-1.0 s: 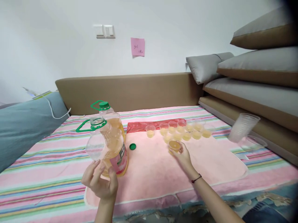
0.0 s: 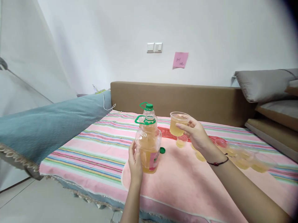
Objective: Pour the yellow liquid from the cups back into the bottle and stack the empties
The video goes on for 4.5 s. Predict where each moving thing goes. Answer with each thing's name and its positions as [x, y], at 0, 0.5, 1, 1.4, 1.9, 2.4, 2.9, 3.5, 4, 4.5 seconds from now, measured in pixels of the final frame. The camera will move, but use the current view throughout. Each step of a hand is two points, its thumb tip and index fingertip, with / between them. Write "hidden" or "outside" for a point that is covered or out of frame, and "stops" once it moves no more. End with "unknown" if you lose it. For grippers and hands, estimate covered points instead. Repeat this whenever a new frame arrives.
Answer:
clear plastic cup: [178, 124] [163, 119] [162, 120] [162, 119] [162, 117] [161, 116] [161, 115] [161, 114] [160, 112] [161, 111]
right hand: [176, 124]/[176, 115] [160, 120]/[160, 112] [158, 120]/[159, 112] [157, 121]/[157, 112] [156, 120]/[156, 113] [156, 120]/[156, 113] [156, 119]/[155, 112] [156, 119]/[154, 112] stops

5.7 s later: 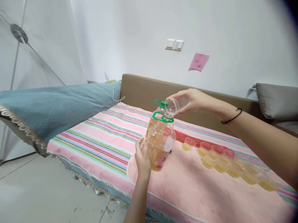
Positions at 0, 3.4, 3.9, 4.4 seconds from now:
clear plastic cup: [176, 105] outside outside outside
right hand: [174, 114]/[165, 103] outside outside outside

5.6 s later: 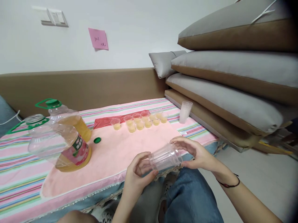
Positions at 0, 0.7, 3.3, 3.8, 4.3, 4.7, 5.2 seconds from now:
clear plastic cup: [169, 155] [176, 157] hidden hidden hidden hidden hidden
short stack of empty clear cups: [163, 159] [161, 162] hidden [190, 123] stops
clear plastic cup: [132, 127] [132, 127] [132, 127] [132, 127] [130, 128] [130, 130] [133, 140]
clear plastic cup: [163, 118] [163, 118] [163, 118] [163, 120] [166, 122] [159, 132] [154, 136]
left hand: [157, 171]/[150, 155] [149, 176]/[143, 157] unknown
right hand: [180, 164]/[173, 142] [187, 166]/[179, 143] [179, 118]/[180, 120] [163, 121]/[166, 116] [165, 121]/[169, 118] [157, 132]/[161, 127] [151, 138]/[155, 131]

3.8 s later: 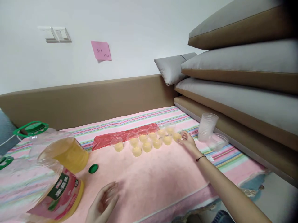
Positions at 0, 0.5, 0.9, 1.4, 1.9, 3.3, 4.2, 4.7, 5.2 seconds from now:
clear plastic cup: [136, 150] [136, 150] [136, 153] [139, 171] [131, 173] [121, 177] [129, 172] [132, 171] [133, 169]
clear plastic cup: [177, 136] [183, 141] [175, 157] [168, 164] [168, 164] [168, 164] [163, 158] [161, 159] [161, 159]
clear plastic cup: [147, 146] [147, 146] [147, 146] [147, 146] [146, 146] [146, 171] stops
right hand: [177, 139]/[181, 131] [181, 141]/[186, 136] [172, 159]/[177, 150] [165, 169]/[169, 156] [150, 149]/[149, 139] [170, 169]/[174, 151] [158, 164]/[162, 148] [157, 164]/[159, 151] [159, 164]/[158, 150]

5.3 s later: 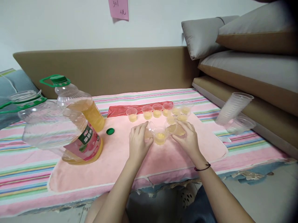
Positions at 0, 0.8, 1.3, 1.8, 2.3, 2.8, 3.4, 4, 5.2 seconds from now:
clear plastic cup: [149, 132] [150, 132] [151, 132] [151, 131] [151, 131] [151, 130] [151, 130] [147, 131] [163, 105]
clear plastic cup: [176, 129] [175, 129] [175, 129] [176, 129] [175, 128] [175, 128] [175, 128] [178, 129] [186, 109]
left hand: [149, 137]/[148, 123] [149, 136]/[149, 121] [149, 136]/[151, 121] [149, 136]/[153, 121] [150, 136]/[153, 121] [150, 135]/[154, 121] [150, 135]/[154, 121] [151, 134]/[145, 121] [165, 109]/[164, 100]
right hand: [174, 133]/[175, 120] [174, 133]/[173, 119] [174, 133]/[172, 119] [175, 133]/[172, 119] [174, 132]/[171, 119] [175, 132]/[171, 120] [176, 132]/[170, 120] [173, 131]/[177, 119] [183, 111]/[185, 103]

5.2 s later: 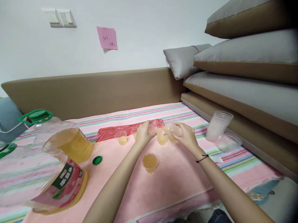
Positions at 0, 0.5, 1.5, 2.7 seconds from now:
clear plastic cup: [153, 128] [158, 129] [156, 130] [163, 182]
clear plastic cup: [176, 130] [171, 130] [171, 130] [184, 162]
left hand: [154, 133]/[153, 124] [154, 134]/[160, 126] [156, 135]/[156, 126] [182, 200]/[162, 163]
right hand: [173, 133]/[175, 125] [174, 132]/[168, 125] [175, 134]/[170, 126] [183, 184]/[176, 152]

